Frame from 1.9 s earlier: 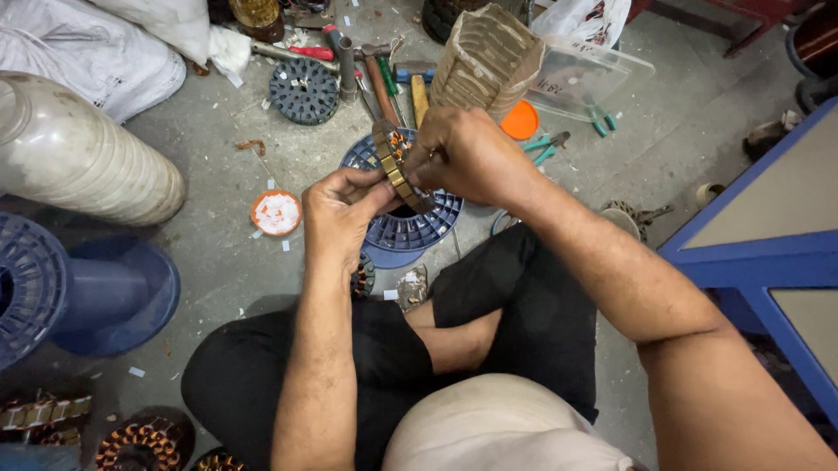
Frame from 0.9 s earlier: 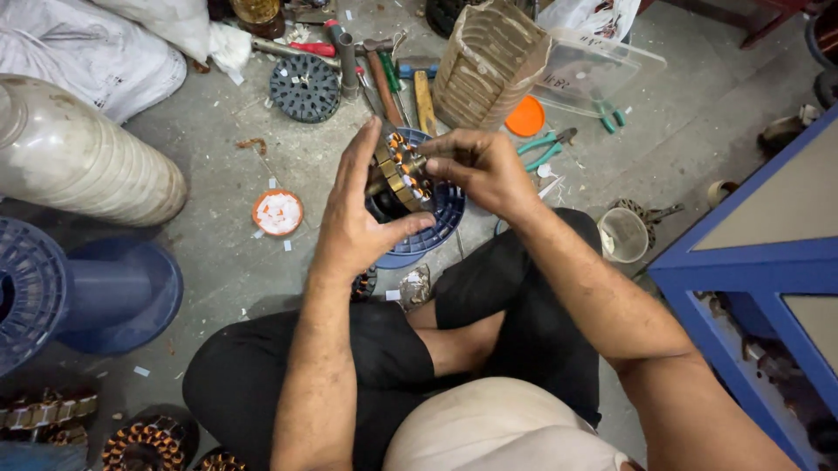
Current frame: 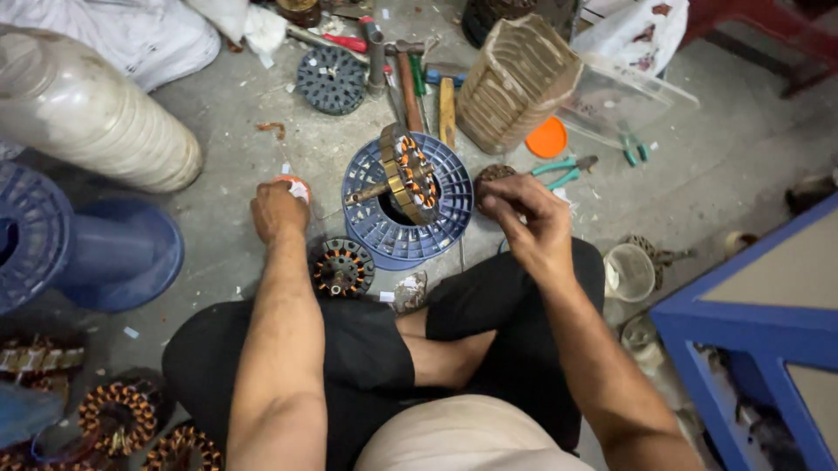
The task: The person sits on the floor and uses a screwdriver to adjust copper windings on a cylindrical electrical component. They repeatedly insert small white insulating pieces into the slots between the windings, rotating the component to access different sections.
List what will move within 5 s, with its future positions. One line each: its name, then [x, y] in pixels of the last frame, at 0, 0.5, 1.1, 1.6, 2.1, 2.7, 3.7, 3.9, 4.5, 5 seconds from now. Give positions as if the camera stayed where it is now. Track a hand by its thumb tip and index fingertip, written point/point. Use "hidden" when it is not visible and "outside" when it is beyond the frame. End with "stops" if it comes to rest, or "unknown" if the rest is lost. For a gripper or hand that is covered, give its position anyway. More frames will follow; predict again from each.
small white insulating piece: hidden hidden hidden [449, 225] [435, 236] [423, 236] hidden hidden hidden hidden
left hand: [295, 194]/[290, 182] [291, 196]/[287, 191] [283, 175]/[275, 161] [438, 228]/[427, 191] [424, 240]/[419, 226] [415, 246]/[408, 237] [389, 191]/[380, 141] [391, 191]/[382, 139] [395, 204]/[382, 138] [397, 202]/[384, 139]
right hand: [490, 204]/[488, 189] [494, 220]/[491, 209] [494, 231]/[491, 219] [470, 244]/[467, 217] [440, 254]/[443, 232] [439, 250]/[435, 230] [418, 186]/[404, 177] [416, 180]/[412, 174] [417, 175]/[421, 177] [421, 185]/[410, 176]

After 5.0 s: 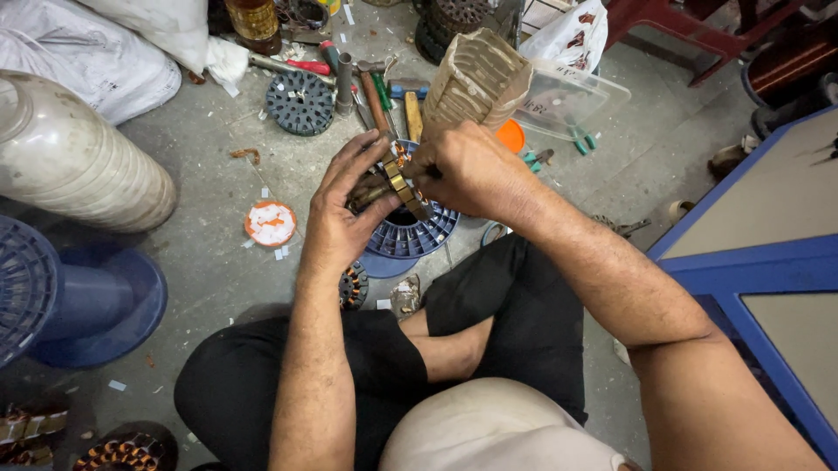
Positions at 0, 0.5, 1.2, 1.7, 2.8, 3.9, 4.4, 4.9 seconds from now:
left hand: [402, 202]/[387, 143] [402, 201]/[388, 141] [396, 195]/[377, 163] [394, 197]/[385, 185] [426, 231]/[369, 130] [283, 216]/[271, 213] [280, 221]/[271, 221] [336, 182]/[332, 168]
right hand: [425, 183]/[413, 176] [419, 185]/[414, 178] [425, 186]/[423, 169] [416, 189]/[413, 180] [433, 176]/[423, 159] [478, 197]/[476, 180] [487, 215]/[486, 201] [494, 210]/[490, 193]

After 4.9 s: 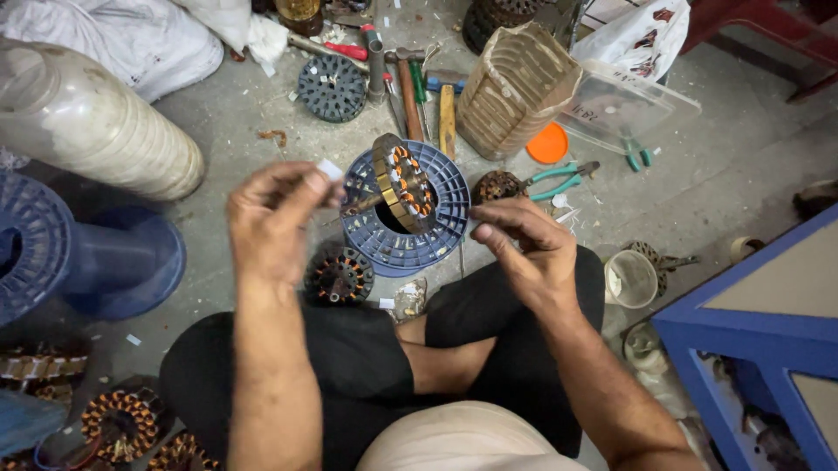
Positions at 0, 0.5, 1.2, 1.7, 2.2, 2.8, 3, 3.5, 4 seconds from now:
copper-wound stator with metal shaft: [405, 183] [405, 183] [393, 198] [395, 199] [397, 197] [394, 196] [393, 193] stops
small white insulating piece: [330, 170] [418, 233] [397, 203] [384, 185] [389, 190] [395, 197] [394, 197] hidden hidden
left hand: [318, 187]/[315, 172] [411, 249]/[407, 232] [371, 210]/[368, 155] [380, 207]/[372, 159] [383, 204]/[374, 153] [385, 215]/[373, 152] [387, 212]/[374, 151] [387, 211]/[375, 152] [389, 208]/[377, 145]
right hand: [478, 233]/[475, 214] [432, 244]/[434, 232] [413, 213]/[399, 192] [412, 208]/[398, 195] [406, 195]/[405, 191] [412, 203]/[403, 190] [409, 205]/[402, 190] [406, 205]/[400, 190] [405, 211]/[399, 193]

